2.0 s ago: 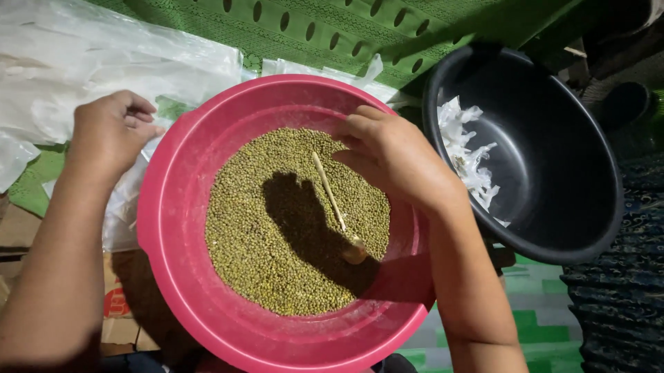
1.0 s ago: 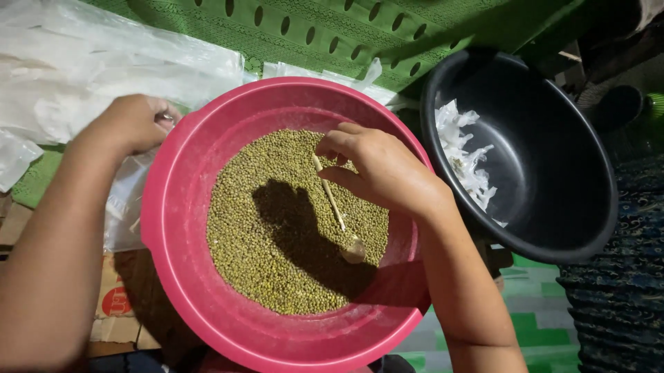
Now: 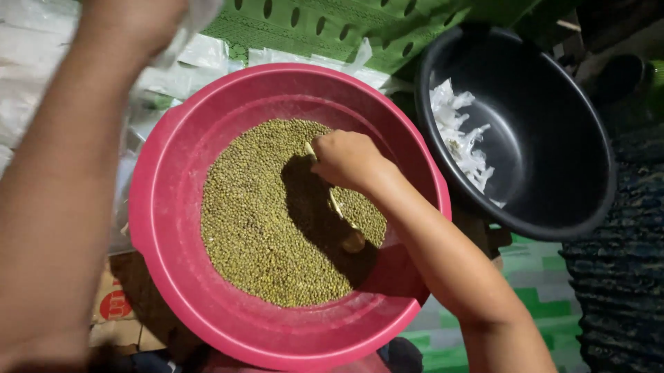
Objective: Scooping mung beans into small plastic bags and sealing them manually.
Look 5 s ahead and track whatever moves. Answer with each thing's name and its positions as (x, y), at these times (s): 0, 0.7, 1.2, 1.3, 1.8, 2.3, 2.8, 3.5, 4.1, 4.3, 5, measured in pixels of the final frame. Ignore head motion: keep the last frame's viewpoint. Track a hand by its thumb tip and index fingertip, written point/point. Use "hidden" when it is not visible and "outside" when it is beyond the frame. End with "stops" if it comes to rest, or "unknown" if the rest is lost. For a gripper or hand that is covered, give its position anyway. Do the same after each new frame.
long-handled metal spoon: (336, 206) (335, 200) (309, 174) (316, 172) (428, 77) (439, 68) (435, 70) (444, 57) (449, 49) (390, 89) (416, 77)
small clear plastic bag: (192, 26) (292, 89) (275, 91) (274, 92) (285, 109) (293, 109) (296, 110) (297, 98) (301, 98) (294, 84) (297, 94)
left hand: (202, 1)/outside (296, 83)/(298, 75) (297, 92)/(278, 82) (294, 98)/(285, 82) (295, 116)/(308, 92) (312, 132)/(316, 97) (314, 132)/(319, 95) (314, 123)/(323, 75) (312, 119)/(323, 79) (301, 106)/(310, 55) (303, 115)/(314, 66)
right hand: (315, 170)/(325, 158) (322, 161)/(319, 140) (310, 130)/(307, 143) (314, 125)/(302, 128) (482, 36)/(472, 35) (502, 33)/(490, 35) (499, 29)/(486, 38) (500, 30)/(485, 33) (509, 25)/(495, 27) (435, 33)/(430, 50) (456, 41)/(456, 45)

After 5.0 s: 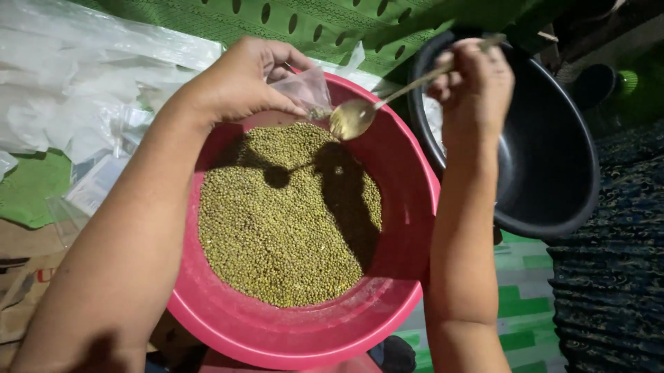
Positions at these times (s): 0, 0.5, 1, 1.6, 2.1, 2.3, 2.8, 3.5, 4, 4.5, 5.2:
long-handled metal spoon: (415, 84) (470, 42) (333, 203) stops
small clear plastic bag: (298, 98) (297, 90) (322, 80) (339, 151) (366, 83) (368, 79) (373, 90) (298, 90) (299, 92) (299, 66) (305, 90)
left hand: (304, 119)/(315, 71) (303, 108)/(316, 62) (337, 85)/(336, 46) (370, 159)/(374, 141) (339, 113)/(333, 132) (329, 117)/(324, 132) (295, 123)/(304, 126) (280, 98)/(286, 90) (301, 99)/(291, 90) (342, 45)/(332, 37) (340, 94)/(327, 78)
right hand: (452, 49)/(453, 54) (534, 36)/(519, 34) (371, 89)/(369, 51) (383, 99)/(383, 102) (459, 42)/(456, 49) (458, 46)/(455, 53) (344, 117)/(299, 63) (359, 101)/(353, 101) (348, 101)/(344, 96) (322, 132)/(316, 127) (333, 88)/(345, 83)

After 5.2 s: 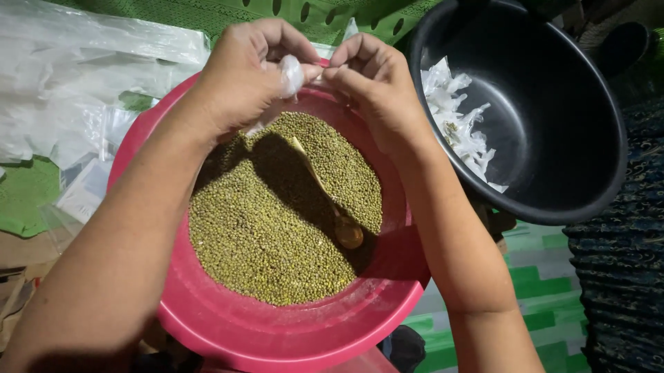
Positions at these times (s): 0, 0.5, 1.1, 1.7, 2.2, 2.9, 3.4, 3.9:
small clear plastic bag: (292, 77) (295, 85) (298, 84) (315, 95) (309, 83) (405, 102) (385, 70) (375, 68)
left hand: (326, 79)/(310, 62) (299, 92)/(309, 80) (296, 91)/(304, 84) (328, 70)/(331, 82) (301, 102)/(306, 87) (125, 28)/(110, 23) (142, 93)/(152, 94) (95, 108)/(95, 105)
right hand: (316, 73)/(330, 68) (338, 73)/(338, 54) (309, 95)/(311, 85) (341, 81)/(338, 65) (338, 77)/(337, 82) (436, 168)/(426, 149) (410, 186)/(393, 163) (378, 68)/(368, 63)

